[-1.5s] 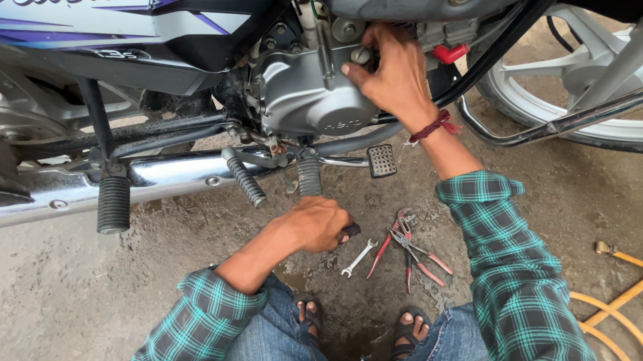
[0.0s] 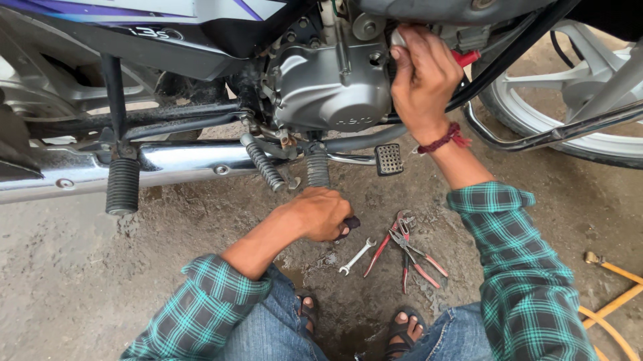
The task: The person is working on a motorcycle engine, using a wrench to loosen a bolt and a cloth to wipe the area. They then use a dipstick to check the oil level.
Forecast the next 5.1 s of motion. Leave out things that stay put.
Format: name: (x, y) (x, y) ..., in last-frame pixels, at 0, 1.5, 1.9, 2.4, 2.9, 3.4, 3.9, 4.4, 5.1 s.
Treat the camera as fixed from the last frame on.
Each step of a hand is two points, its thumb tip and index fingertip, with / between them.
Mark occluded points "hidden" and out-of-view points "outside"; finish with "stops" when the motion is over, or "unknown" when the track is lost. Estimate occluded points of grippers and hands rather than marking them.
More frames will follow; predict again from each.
oil dipstick with white cap and orange plug: (398, 38) (453, 53) (439, 57) (430, 61) (422, 64) (463, 78) (457, 100) (459, 103) (476, 112)
dark purple cloth: (350, 224) (358, 196) (361, 198) (361, 198) (361, 197) (355, 186) (356, 194) stops
left hand: (346, 230)/(338, 223) (362, 195)/(356, 191) (365, 199)/(358, 193) (366, 199)/(356, 195) (367, 198)/(359, 191) (364, 187)/(352, 119) (366, 199)/(365, 120) (367, 196)/(365, 121) (374, 203)/(373, 131)
right hand: (398, 46)/(404, 29) (455, 58)/(474, 36) (438, 62)/(455, 40) (425, 66)/(439, 43) (423, 66)/(430, 47) (526, 79)/(535, 56) (513, 115)/(534, 82) (512, 116)/(533, 81) (520, 133)/(546, 98)

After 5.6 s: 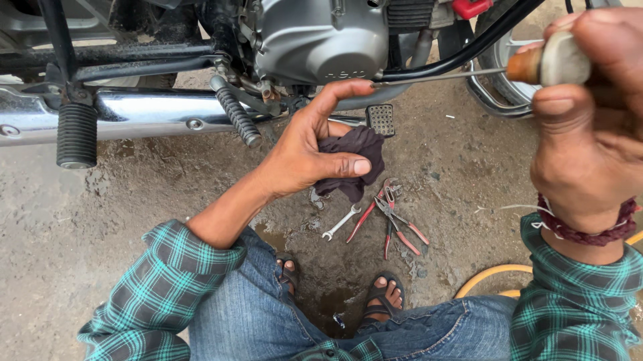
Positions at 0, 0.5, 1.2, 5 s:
oil dipstick with white cap and orange plug: (487, 72) (516, 30) (507, 55) hidden
right hand: (557, 97)/(584, 49) (618, 1)/outside (597, 14)/(570, 5) unknown

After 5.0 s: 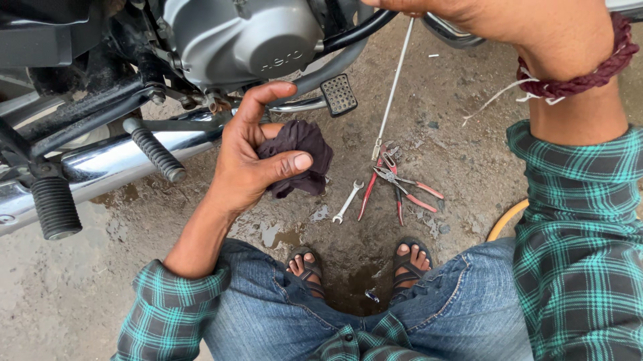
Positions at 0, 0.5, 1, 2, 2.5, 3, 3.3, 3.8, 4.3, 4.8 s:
oil dipstick with white cap and orange plug: hidden hidden (424, 57) (401, 29) (393, 26) (382, 26) (380, 28) outside outside outside

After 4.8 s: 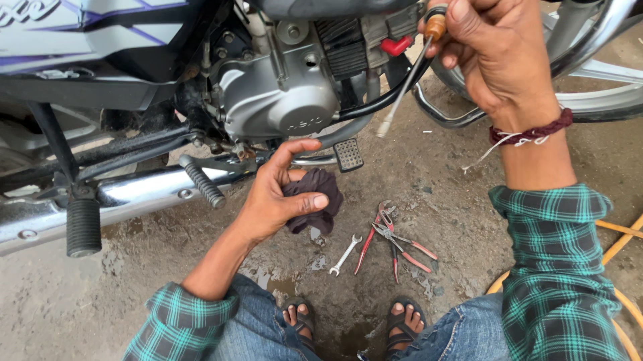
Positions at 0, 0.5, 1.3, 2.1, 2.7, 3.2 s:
oil dipstick with white cap and orange plug: (417, 66) (376, 75) (360, 136) (320, 178) (349, 136) (368, 106)
dark purple cloth: (313, 200) (309, 197) (300, 180) (304, 180) stops
left hand: (325, 201)/(318, 145) (324, 197)/(313, 144) (298, 166)/(301, 152) (305, 170)/(306, 158) (302, 168)/(301, 152) (299, 165)/(299, 149)
right hand: (456, 4)/(441, 16) (405, 65)/(414, 41) (378, 135)/(388, 104) (349, 188)/(320, 186) (374, 184)/(355, 180) (389, 74)/(378, 88)

